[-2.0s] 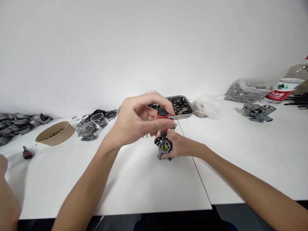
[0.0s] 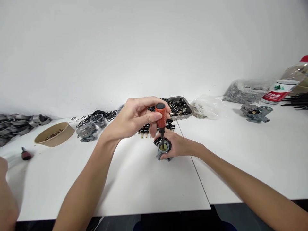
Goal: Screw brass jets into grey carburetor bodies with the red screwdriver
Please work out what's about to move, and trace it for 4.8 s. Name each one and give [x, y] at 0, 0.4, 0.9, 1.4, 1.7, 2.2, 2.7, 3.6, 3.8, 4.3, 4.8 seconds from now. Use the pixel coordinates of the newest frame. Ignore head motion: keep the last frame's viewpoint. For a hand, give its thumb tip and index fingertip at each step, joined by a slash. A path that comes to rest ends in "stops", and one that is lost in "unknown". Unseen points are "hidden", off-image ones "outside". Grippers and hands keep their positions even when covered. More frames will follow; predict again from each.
red-handled screwdriver: [161, 122] [160, 123] [162, 122] [160, 124] [163, 123] [162, 121] [126, 102] [125, 127] [126, 127] stops
grey carburetor body: [164, 148] [164, 148] [164, 148] [164, 148] [164, 148] [164, 148] [164, 148] [221, 140] [272, 141] [281, 130] [274, 122]
left hand: [164, 115]/[169, 113] [172, 119]/[165, 113] [167, 115]/[165, 111] [169, 124]/[167, 119] [174, 123]/[161, 113] [167, 115]/[168, 111] [118, 91]/[123, 90] [117, 119]/[119, 116] [117, 119]/[119, 116] [117, 119]/[120, 116] [119, 118]/[122, 117]
right hand: [161, 160]/[156, 142] [161, 160]/[155, 141] [161, 160]/[156, 142] [161, 160]/[156, 142] [161, 160]/[156, 142] [161, 159]/[155, 142] [159, 159]/[155, 139] [227, 141]/[221, 136] [281, 141]/[270, 136] [293, 130]/[280, 124] [277, 118]/[261, 109]

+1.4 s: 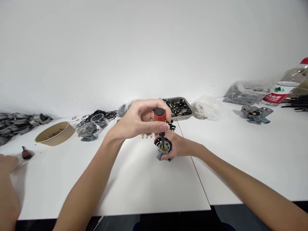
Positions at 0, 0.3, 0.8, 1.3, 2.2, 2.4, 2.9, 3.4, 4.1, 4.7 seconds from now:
red-handled screwdriver: [161, 124] [164, 123] [163, 121] [128, 103] [127, 127] [128, 126] [128, 126] [130, 127] [168, 143] [170, 142]
grey carburetor body: [164, 148] [164, 148] [164, 148] [165, 148] [219, 140] [270, 142] [279, 131] [272, 123] [279, 113] [279, 113]
left hand: [171, 125]/[168, 120] [175, 123]/[162, 113] [168, 115]/[169, 111] [120, 91]/[125, 90] [118, 119]/[120, 116] [118, 119]/[120, 116] [118, 119]/[120, 116] [120, 118]/[123, 117] [162, 146]/[164, 143] [102, 122]/[99, 119]
right hand: [162, 160]/[156, 142] [161, 160]/[156, 142] [162, 160]/[156, 142] [159, 159]/[155, 139] [228, 142]/[221, 137] [282, 143]/[271, 137] [294, 131]/[281, 126] [278, 119]/[261, 111] [174, 126]/[168, 123] [176, 124]/[171, 122]

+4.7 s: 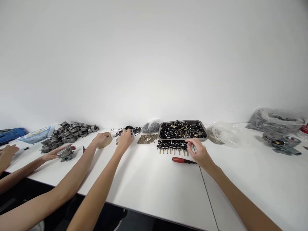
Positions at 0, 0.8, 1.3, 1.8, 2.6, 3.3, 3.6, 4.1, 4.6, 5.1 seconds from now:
grey carburetor body: [118, 141] [124, 141] [132, 144] [128, 149] [181, 181] [193, 183] stops
brass shaft with black head: hidden hidden hidden hidden hidden hidden hidden hidden [162, 146] [178, 148]
left hand: [134, 135]/[132, 132] [126, 140]/[124, 137] [134, 138]/[129, 136] [133, 147]/[127, 146] [177, 188]/[190, 178] [188, 183]/[204, 173] [157, 147]/[159, 148] [157, 148]/[156, 149] [160, 151]/[160, 153] [179, 150]/[178, 145]
right hand: [189, 145]/[185, 142] [191, 144]/[188, 142] [192, 143]/[190, 143] [191, 144]/[189, 144] [195, 142]/[193, 142] [198, 139]/[196, 139] [198, 141]/[195, 141] [196, 141]/[194, 138] [189, 148]/[186, 143] [180, 148]/[182, 143]

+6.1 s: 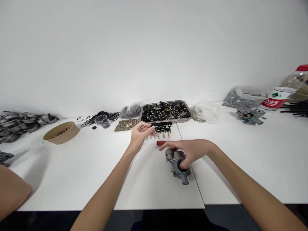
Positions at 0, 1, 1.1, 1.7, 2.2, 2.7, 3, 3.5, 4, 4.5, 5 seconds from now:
grey carburetor body: [179, 165] [168, 141] [169, 142] [169, 147] [169, 143] [170, 143] [170, 148] [171, 157] stops
brass shaft with black head: [153, 130] [157, 131] [158, 132] [159, 135] [160, 135] [162, 139] [161, 144] [162, 156] [162, 154] [162, 155] [162, 157]
left hand: [155, 127]/[150, 127] [158, 129]/[152, 129] [159, 130]/[153, 129] [160, 133]/[153, 132] [161, 133]/[154, 133] [163, 136]/[160, 139] [161, 142]/[158, 142] [158, 158]/[157, 160] [161, 154]/[157, 160] [160, 154]/[158, 158] [160, 158]/[158, 161]
right hand: [182, 166]/[164, 149] [168, 145]/[164, 126] [168, 145]/[164, 126] [167, 149]/[164, 128] [167, 145]/[168, 126] [167, 142]/[167, 125] [168, 147]/[164, 127] [170, 157]/[159, 138] stops

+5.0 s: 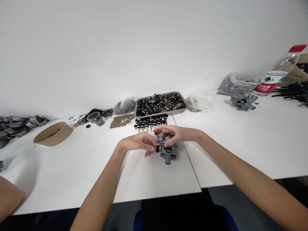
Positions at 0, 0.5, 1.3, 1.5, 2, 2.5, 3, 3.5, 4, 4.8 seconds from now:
red-handled screwdriver: [159, 132] [159, 132] [165, 132] [164, 131] [153, 125] [105, 121] [107, 120] [109, 120] [108, 119] [107, 119]
left hand: [155, 150]/[155, 153] [158, 152]/[155, 156] [152, 124]/[150, 127] [154, 125]/[152, 124] [151, 123]/[153, 122] [98, 116]/[100, 119] [102, 115]/[103, 117] [103, 115]/[104, 117] [102, 115]/[102, 117] [101, 115]/[103, 116]
right hand: [166, 147]/[154, 132] [166, 147]/[153, 131] [169, 133]/[166, 132] [167, 132]/[165, 132] [160, 128]/[158, 125] [170, 115]/[168, 115] [167, 97]/[163, 95] [162, 102]/[160, 102] [157, 99]/[157, 99] [168, 144]/[163, 147]

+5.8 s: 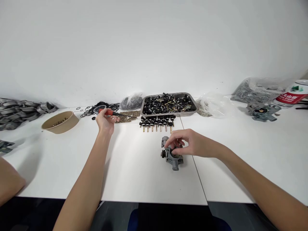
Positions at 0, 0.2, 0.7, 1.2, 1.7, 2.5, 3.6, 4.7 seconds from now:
red-handled screwdriver: [114, 114] [113, 113] [110, 110] [137, 114] [143, 117] [144, 117] [163, 99] [170, 116]
left hand: [108, 109]/[110, 110] [107, 109]/[109, 110] [106, 107]/[107, 108] [130, 109]/[135, 111] [137, 111]/[142, 113] [138, 111]/[143, 113] [174, 99]/[176, 100] [178, 112]/[179, 115]
right hand: [174, 152]/[167, 149] [175, 150]/[167, 148] [171, 136]/[167, 135] [169, 132]/[168, 131] [168, 134]/[169, 136] [168, 135]/[170, 136] [174, 133]/[175, 131] [171, 166]/[161, 155]

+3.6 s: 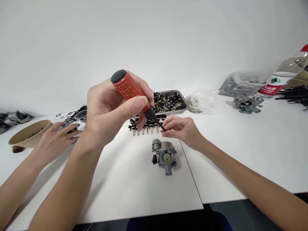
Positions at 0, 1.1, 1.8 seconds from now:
red-handled screwdriver: [137, 98] [149, 119] [155, 124]
left hand: [151, 98]/[156, 99] [156, 114]/[161, 118] [167, 123]/[167, 128]
right hand: [162, 136]/[164, 133] [163, 173]/[151, 161] [162, 173]/[151, 161]

